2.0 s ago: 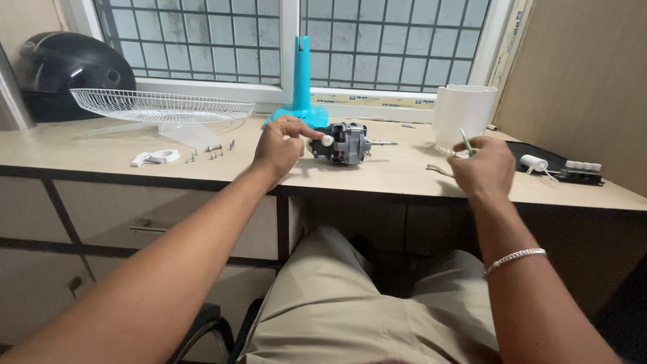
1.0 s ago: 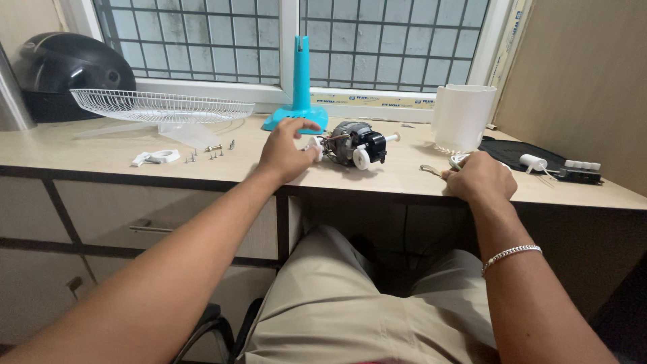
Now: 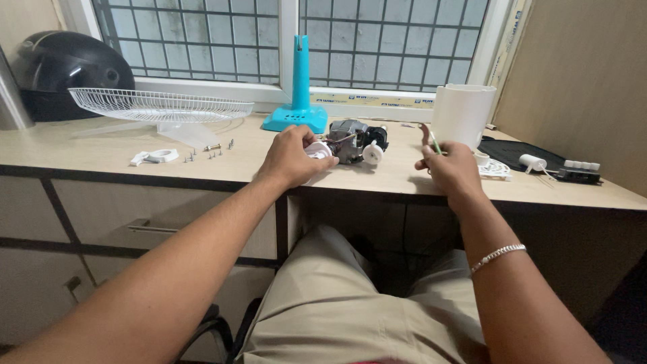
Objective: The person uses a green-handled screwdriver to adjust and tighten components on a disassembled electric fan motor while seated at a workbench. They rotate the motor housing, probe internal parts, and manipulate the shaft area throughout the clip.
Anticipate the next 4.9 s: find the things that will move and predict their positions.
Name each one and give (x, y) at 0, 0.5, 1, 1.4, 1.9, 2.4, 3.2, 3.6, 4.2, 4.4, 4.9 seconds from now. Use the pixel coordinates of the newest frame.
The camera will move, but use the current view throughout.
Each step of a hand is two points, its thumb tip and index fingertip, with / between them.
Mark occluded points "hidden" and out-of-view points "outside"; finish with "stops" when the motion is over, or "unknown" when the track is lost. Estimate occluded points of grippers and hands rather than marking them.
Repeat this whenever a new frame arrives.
electric fan motor assembly: (352, 142) (331, 137) (327, 136) (324, 137) (324, 134) (313, 135) (313, 136) (316, 143) stops
green-handled screwdriver: (437, 147) (397, 134) (390, 136) (391, 135) (389, 135) (388, 137) (387, 137) (390, 136) (390, 129) (382, 127) (424, 132)
curved metal link arm: (426, 140) (390, 131) (383, 130) (378, 132) (376, 132) (374, 133) (373, 133) (372, 133) (369, 125) (362, 120) hidden
left hand: (334, 164)/(311, 149) (321, 156)/(305, 142) (322, 164)/(303, 139) (316, 146)/(301, 125) (321, 128)/(299, 97) (310, 107)/(266, 84) (309, 153)/(278, 121) (303, 62)/(290, 70) (370, 116)/(356, 126) (359, 112)/(343, 114) (346, 107)/(349, 101)
right hand: (424, 148)/(423, 153) (390, 135)/(386, 146) (380, 135)/(376, 142) (376, 135)/(372, 147) (373, 136)/(370, 148) (372, 138)/(370, 147) (373, 137)/(371, 144) (379, 135)/(376, 147) (376, 131)/(372, 125) (375, 127)/(368, 120) (405, 129)/(403, 139)

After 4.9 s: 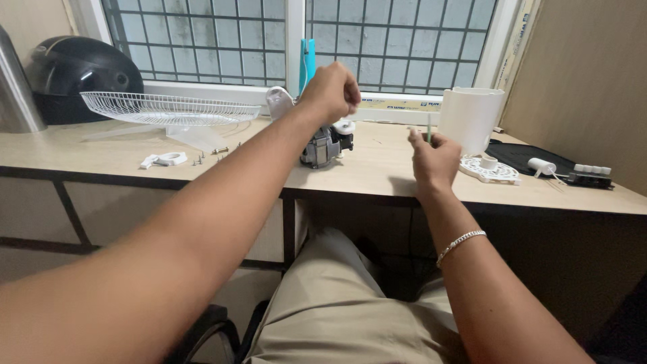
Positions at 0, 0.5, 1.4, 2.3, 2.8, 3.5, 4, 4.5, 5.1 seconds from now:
green-handled screwdriver: (430, 134) (430, 153) (440, 147) (437, 144) stops
curved metal link arm: hidden hidden hidden (344, 119) (333, 146) (352, 113) (352, 112) (334, 113) (340, 121)
left hand: (352, 109)/(355, 103) (348, 123)/(347, 116) (347, 122)/(346, 116) (350, 115)/(346, 113) (346, 123)/(347, 113) (355, 109)/(361, 108) (352, 112)/(361, 103) (352, 99)/(355, 95) (348, 120)/(355, 120)
right hand: (411, 131)/(409, 142) (415, 164)/(432, 163) (429, 150)/(435, 152) (423, 147)/(426, 150) (420, 149)/(422, 152) stops

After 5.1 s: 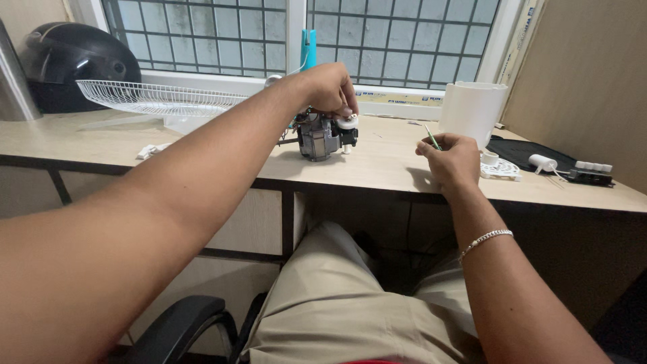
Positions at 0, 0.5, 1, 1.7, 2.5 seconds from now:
left hand: (349, 115)/(356, 114) (348, 116)/(350, 114) (341, 118)/(344, 120) (346, 125)/(352, 118) (356, 132)/(352, 116)

